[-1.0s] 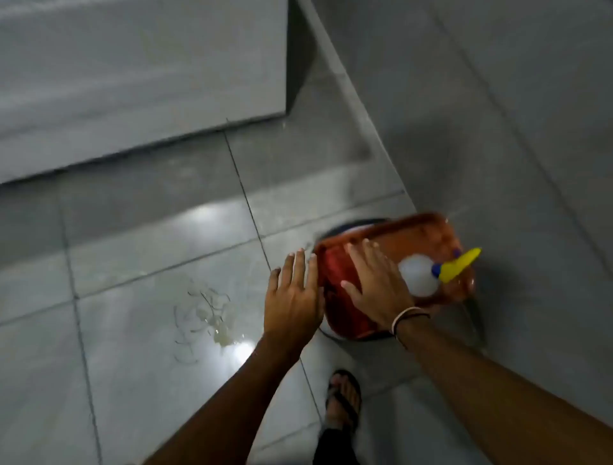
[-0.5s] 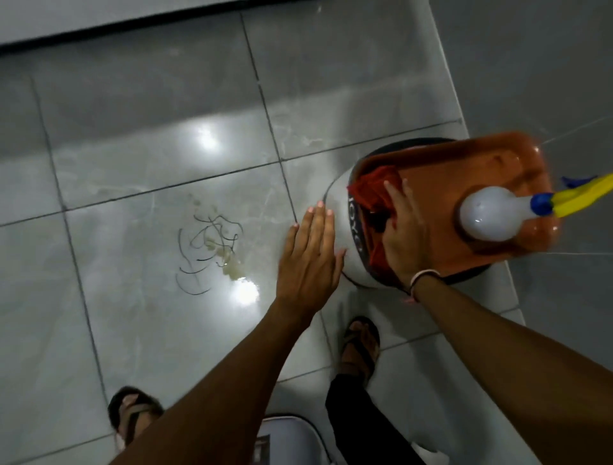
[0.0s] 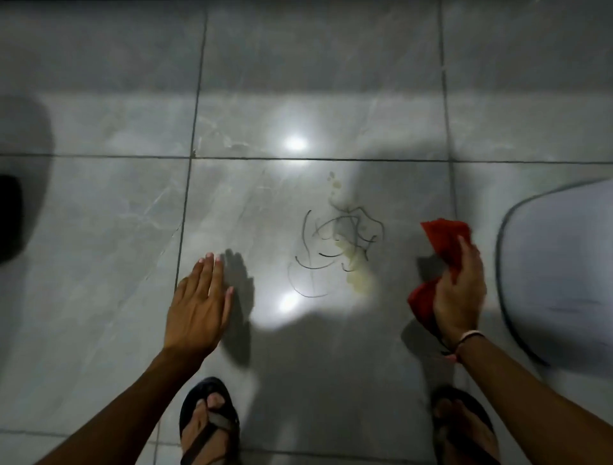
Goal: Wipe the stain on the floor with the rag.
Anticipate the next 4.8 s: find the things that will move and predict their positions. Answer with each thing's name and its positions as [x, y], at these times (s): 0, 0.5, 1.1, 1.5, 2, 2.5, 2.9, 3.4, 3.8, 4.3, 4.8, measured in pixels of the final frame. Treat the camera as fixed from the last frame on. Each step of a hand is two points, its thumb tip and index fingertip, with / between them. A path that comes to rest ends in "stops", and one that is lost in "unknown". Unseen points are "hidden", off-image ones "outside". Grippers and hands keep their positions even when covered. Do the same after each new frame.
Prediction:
red cleaning rag: [441, 268] [334, 183] [361, 187] [314, 356] [330, 223] [342, 210] [321, 365] [374, 229] [333, 201] [363, 310] [333, 364]
right hand: [450, 272]/[461, 240] [323, 189]/[321, 166] [353, 181]/[351, 159] [309, 371]/[287, 358] [319, 229]/[315, 206] [331, 212]/[324, 192] [317, 384]/[294, 371] [360, 235]/[360, 211] [325, 204]/[317, 185] [362, 318]/[344, 303] [334, 378]/[309, 365]

